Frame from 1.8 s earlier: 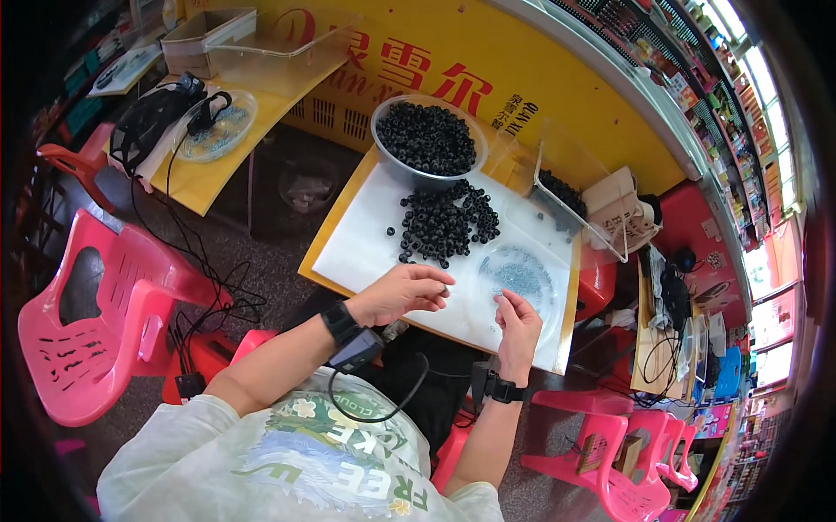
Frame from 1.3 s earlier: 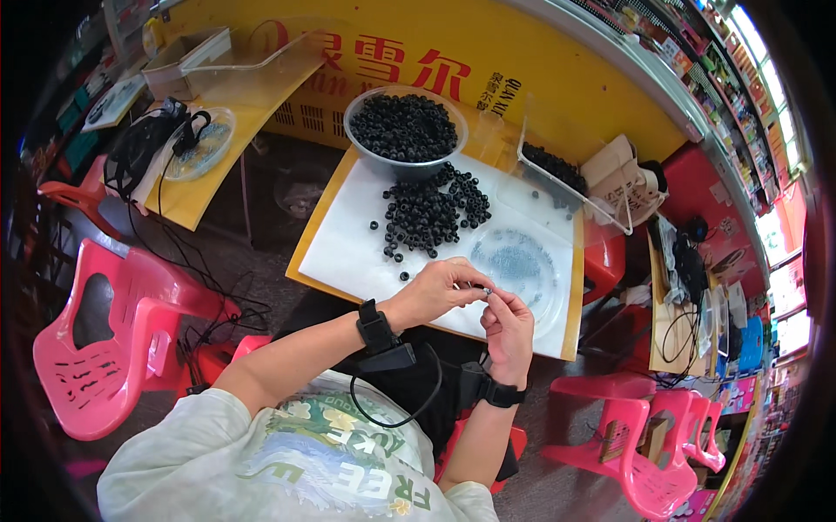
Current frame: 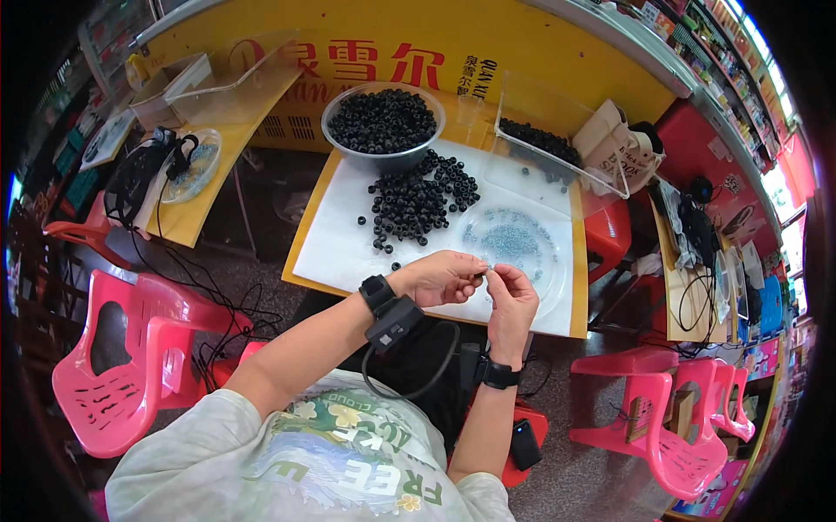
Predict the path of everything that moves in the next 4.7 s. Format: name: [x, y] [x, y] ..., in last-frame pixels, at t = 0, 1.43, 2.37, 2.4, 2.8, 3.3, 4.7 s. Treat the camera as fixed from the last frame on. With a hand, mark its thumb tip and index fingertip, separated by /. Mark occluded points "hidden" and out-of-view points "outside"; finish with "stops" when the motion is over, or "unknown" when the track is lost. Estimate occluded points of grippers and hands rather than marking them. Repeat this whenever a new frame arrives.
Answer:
left hand: [484, 263]/[483, 274] [477, 263]/[477, 275] [480, 266]/[481, 267] [480, 267]/[481, 267] [478, 263]/[479, 266] [479, 265]/[483, 261] [453, 282]/[453, 277]
right hand: [492, 274]/[496, 267] [483, 276]/[487, 273] [489, 270]/[490, 267] [489, 270]/[491, 267] [487, 271]/[488, 269] [488, 270]/[487, 268] [530, 293]/[534, 288]

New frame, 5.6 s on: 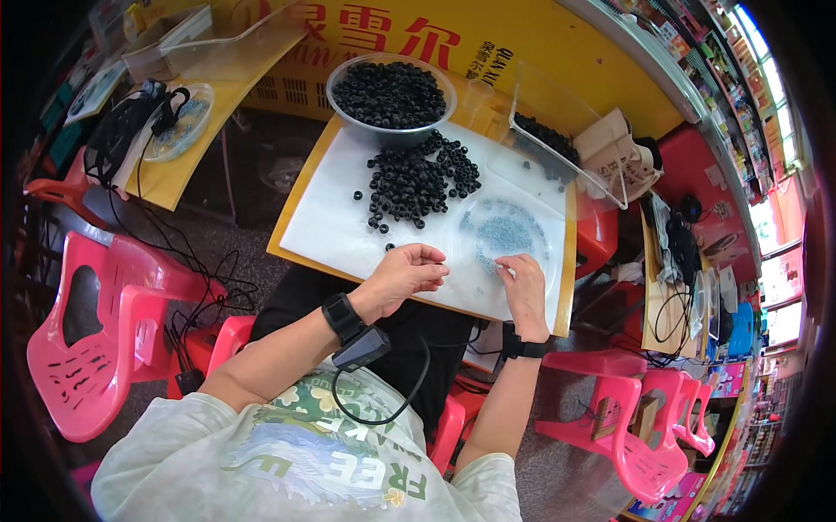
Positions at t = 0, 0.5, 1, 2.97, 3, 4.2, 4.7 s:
black plastic ring cap: hidden [434, 263] [402, 267] [390, 263] [390, 263] [449, 243] hidden
left hand: [445, 270]/[444, 265] [425, 260]/[440, 256] [390, 267]/[403, 257] [379, 263]/[392, 255] [380, 262]/[392, 254] [388, 270]/[407, 268] [344, 246]/[364, 245]
right hand: [504, 271]/[502, 264] [477, 267]/[478, 256] [410, 272]/[413, 259] [396, 272]/[398, 264] [396, 273]/[399, 264] [457, 251]/[455, 230] [420, 229]/[426, 222]

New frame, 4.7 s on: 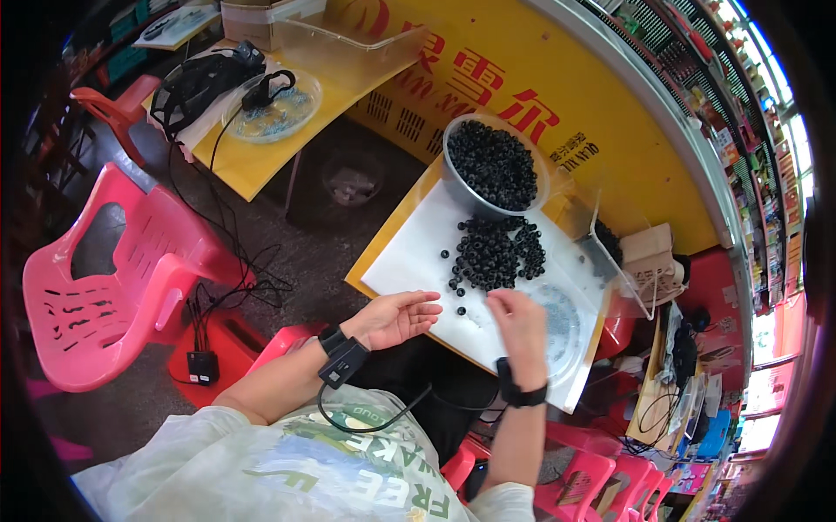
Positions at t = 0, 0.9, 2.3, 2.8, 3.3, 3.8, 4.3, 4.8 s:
black plastic ring cap: [461, 311] [456, 331] [478, 334] [462, 321] stops
left hand: [420, 294]/[436, 297] [445, 327]/[452, 324] [467, 329]/[473, 324] [451, 317]/[458, 313] [443, 310]/[450, 307] [444, 313]/[449, 310] [444, 313]/[449, 309] [450, 314]/[456, 309]
right hand: [495, 301]/[499, 295] [511, 337]/[520, 326] [485, 339]/[489, 331] [489, 304]/[491, 295] [484, 291]/[486, 286] [481, 296]/[485, 285] [468, 290]/[474, 282] [475, 320]/[481, 316]

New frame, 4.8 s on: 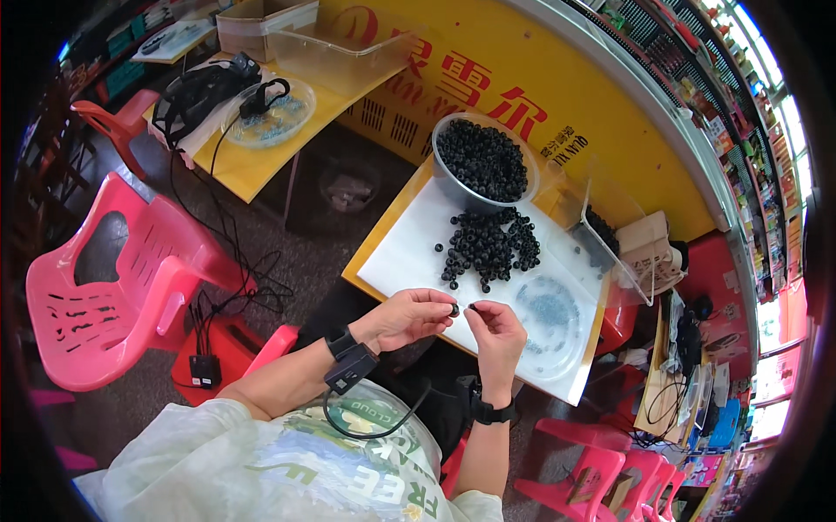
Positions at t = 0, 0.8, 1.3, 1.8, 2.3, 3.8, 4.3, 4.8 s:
black plastic ring cap: [453, 309] [457, 318] [446, 345] [446, 350] hidden hidden hidden hidden
black plastic ring cap: hidden hidden hidden hidden hidden [429, 299] [434, 308] [446, 313]
small black plastic plug: [472, 307] [461, 320] hidden hidden hidden hidden hidden hidden
left hand: [445, 306]/[451, 301] [449, 314]/[457, 309] [445, 339]/[456, 325] [441, 344]/[455, 337] [440, 317]/[450, 318] [426, 300]/[431, 298] [428, 303]/[433, 300] [439, 307]/[445, 304]
right hand: [470, 311]/[476, 307] [459, 327]/[468, 322] [438, 354]/[445, 333] [442, 357]/[443, 341] [571, 260]/[586, 250] [467, 325]/[468, 321] [526, 347]/[523, 340] [524, 343]/[528, 337]

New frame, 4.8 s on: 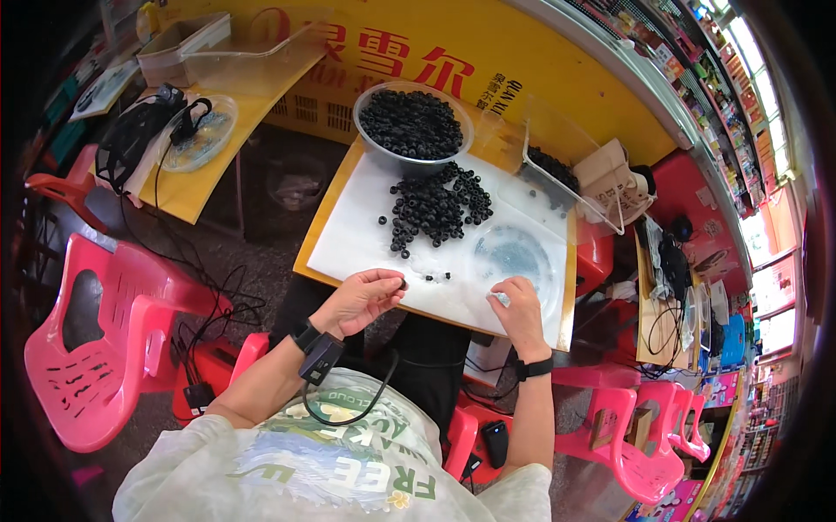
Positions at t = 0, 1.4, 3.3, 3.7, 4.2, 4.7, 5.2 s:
black plastic ring cap: [402, 284] [404, 283] [392, 310] hidden hidden hidden hidden
black plastic ring cap: hidden hidden hidden hidden hidden [406, 255] [400, 276]
left hand: [394, 280]/[400, 276] [395, 281]/[401, 277] [391, 308]/[393, 286] [391, 309]/[398, 299] [372, 266]/[390, 266] [369, 267]/[379, 265] [388, 276]/[398, 269]
right hand: [493, 298]/[496, 291] [439, 274]/[438, 266] [394, 321]/[393, 300] [395, 317]/[395, 300] [568, 176]/[574, 171] [406, 262]/[410, 249] [405, 288]/[406, 273]

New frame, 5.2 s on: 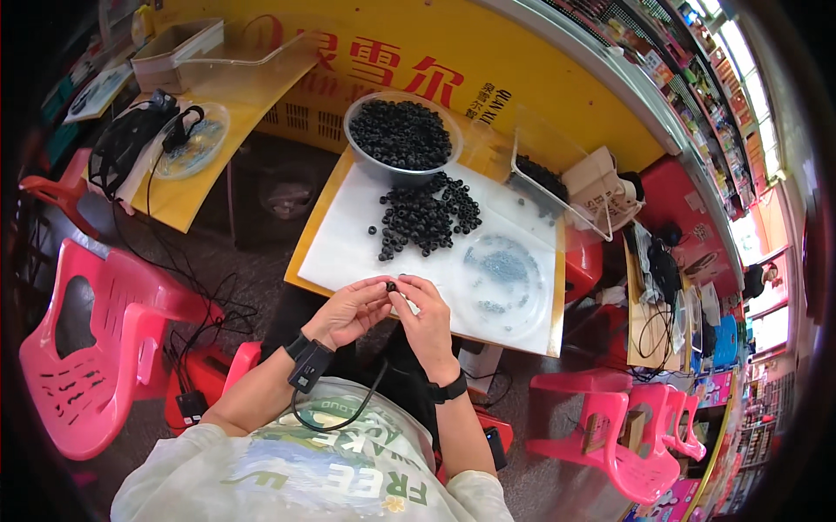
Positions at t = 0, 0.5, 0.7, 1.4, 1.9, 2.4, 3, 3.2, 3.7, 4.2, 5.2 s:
black plastic ring cap: [391, 286] [380, 282] [382, 283] [380, 286] [377, 283] [392, 294] [403, 302] [401, 302] [396, 295] [393, 294] [400, 289]
left hand: [378, 286]/[388, 279] [372, 283]/[380, 277] [372, 282]/[379, 276] [372, 284]/[379, 280] [367, 281]/[376, 275] [384, 293]/[392, 286] [394, 300]/[403, 294] [393, 302]/[402, 295] [386, 295]/[395, 287] [382, 294]/[391, 288] [389, 288]/[398, 281]
right hand: [395, 297]/[397, 283] [492, 297]/[494, 290] [544, 317]/[551, 317] [528, 332]/[525, 335] [528, 316]/[532, 313] [522, 308]/[522, 300] [410, 305]/[413, 296] [408, 309]/[412, 300] [401, 308]/[402, 292] [452, 265]/[453, 255] [433, 295]/[431, 283]

